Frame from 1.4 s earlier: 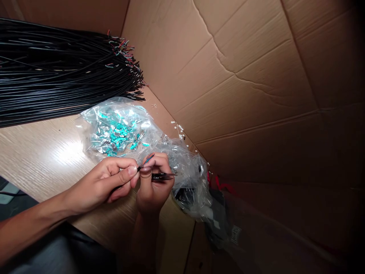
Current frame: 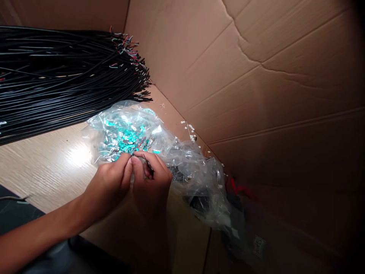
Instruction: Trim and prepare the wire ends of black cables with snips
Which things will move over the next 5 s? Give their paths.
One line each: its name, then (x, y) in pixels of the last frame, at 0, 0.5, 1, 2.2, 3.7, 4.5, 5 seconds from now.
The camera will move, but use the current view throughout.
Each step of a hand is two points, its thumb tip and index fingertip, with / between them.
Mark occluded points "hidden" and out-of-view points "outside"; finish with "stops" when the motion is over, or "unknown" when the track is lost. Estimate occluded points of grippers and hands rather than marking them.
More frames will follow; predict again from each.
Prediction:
black cable with stripped end: (132, 155) (132, 147) (137, 148) (139, 145) (141, 146) (137, 147) (137, 147)
black thread snips: (149, 167) (149, 158) (151, 156) (153, 153) stops
left hand: (133, 165)/(130, 173) (132, 150)/(117, 165) (133, 152)/(121, 162) (137, 146)/(122, 159) (142, 150)/(135, 162) (140, 151)/(134, 163) (137, 153)/(134, 160)
right hand: (137, 159)/(135, 155) (143, 158)/(142, 159) (145, 152)/(145, 167) (148, 150)/(154, 164) (148, 152)/(142, 160) (150, 152)/(146, 163) (147, 151)/(144, 160)

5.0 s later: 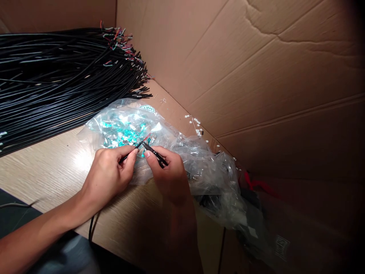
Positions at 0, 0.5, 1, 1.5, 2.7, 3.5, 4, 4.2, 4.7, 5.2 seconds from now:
left hand: (137, 154)/(135, 162) (135, 151)/(136, 160) (133, 150)/(124, 162) (130, 153)/(118, 156) (130, 154)/(119, 157) (132, 151)/(124, 157) (136, 149)/(133, 159) (136, 150)/(136, 161) stops
right hand: (147, 152)/(145, 161) (151, 151)/(148, 159) (151, 157)/(146, 157) (146, 155)/(142, 158) (146, 152)/(145, 166) (147, 151)/(152, 165) (149, 150)/(152, 166) (148, 154)/(152, 170) (146, 153)/(144, 168) (147, 154)/(144, 164)

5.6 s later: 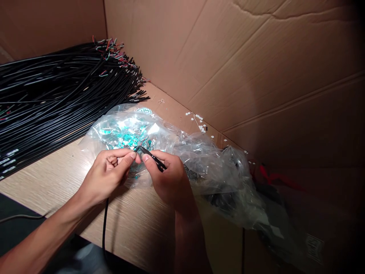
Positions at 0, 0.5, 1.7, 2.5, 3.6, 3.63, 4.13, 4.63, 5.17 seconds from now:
black cable with stripped end: (136, 150) (136, 149) (134, 152) (130, 155) (129, 156) (129, 156) (131, 154) stops
left hand: (137, 153)/(137, 163) (139, 154)/(135, 167) (130, 163)/(133, 153) (132, 154)/(127, 176) (125, 159)/(113, 173) (125, 159)/(113, 173) (127, 155)/(114, 167) (128, 154)/(118, 163) (128, 154)/(120, 167)
right hand: (145, 156)/(142, 167) (146, 154)/(140, 161) (142, 159)/(144, 173) (146, 162)/(145, 169) (143, 161)/(146, 175) (143, 161)/(146, 176) (141, 159)/(141, 170) (140, 152)/(139, 166) (141, 155)/(145, 171)

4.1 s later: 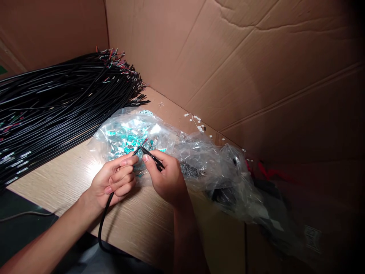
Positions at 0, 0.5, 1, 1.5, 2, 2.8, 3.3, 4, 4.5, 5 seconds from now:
black cable with stripped end: (136, 152) (136, 150) (136, 153) (137, 151) (149, 169) (190, 205) (227, 223) (221, 211) stops
black thread snips: (153, 158) (153, 156) (153, 156) (156, 157) (179, 170) (226, 197) (267, 223) (263, 222) (259, 224) (242, 213)
left hand: (131, 154)/(121, 164) (132, 153)/(125, 161) (132, 153)/(126, 165) (137, 153)/(133, 169) (151, 174)/(152, 187) (189, 215)/(186, 223) (229, 225)/(226, 232) (221, 213)/(214, 216) (218, 213)/(211, 215) (227, 218)/(216, 227)

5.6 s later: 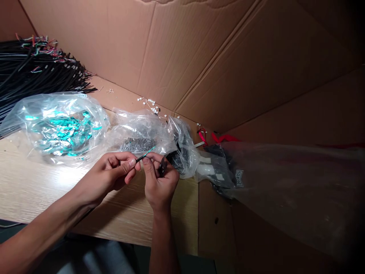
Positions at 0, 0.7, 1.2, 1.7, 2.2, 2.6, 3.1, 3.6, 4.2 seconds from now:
black cable with stripped end: (138, 160) (139, 161) (142, 160) (141, 165) (138, 173) (136, 174) (135, 168) (135, 167) (134, 173)
black thread snips: (162, 167) (171, 157) (165, 156) (171, 155) (167, 161) (164, 160) (165, 160) (168, 160) (168, 162)
left hand: (140, 161)/(132, 173) (128, 166)/(137, 165) (129, 171)/(143, 160) (139, 171)/(138, 178) (135, 172)/(135, 187) (132, 177)/(132, 185) (132, 168)/(132, 180) (135, 168)/(130, 181) (132, 176)/(126, 186)
right hand: (145, 159)/(142, 157) (153, 151)/(151, 154) (156, 152)/(152, 157) (152, 151)/(154, 158) (143, 166)/(144, 162) (140, 169)/(147, 167) (141, 161)/(146, 162) (142, 159)/(147, 160) (141, 165)/(147, 165)

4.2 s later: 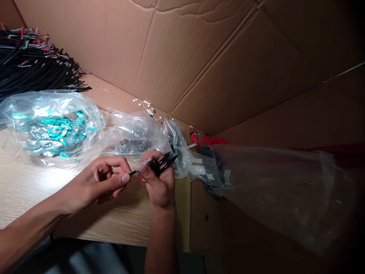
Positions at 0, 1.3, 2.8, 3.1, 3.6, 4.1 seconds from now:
black cable with stripped end: (132, 174) (131, 169) (132, 170) (132, 170) (131, 166) (130, 163)
left hand: (130, 177)/(124, 187) (128, 174)/(121, 181) (126, 177)/(125, 181) (127, 177)/(126, 180) (123, 172)/(123, 180) (122, 169)/(126, 174)
right hand: (140, 166)/(144, 165) (141, 163)/(146, 168) (144, 159)/(147, 160) (144, 158)/(146, 160) (142, 156)/(146, 157) (141, 154)/(146, 156)

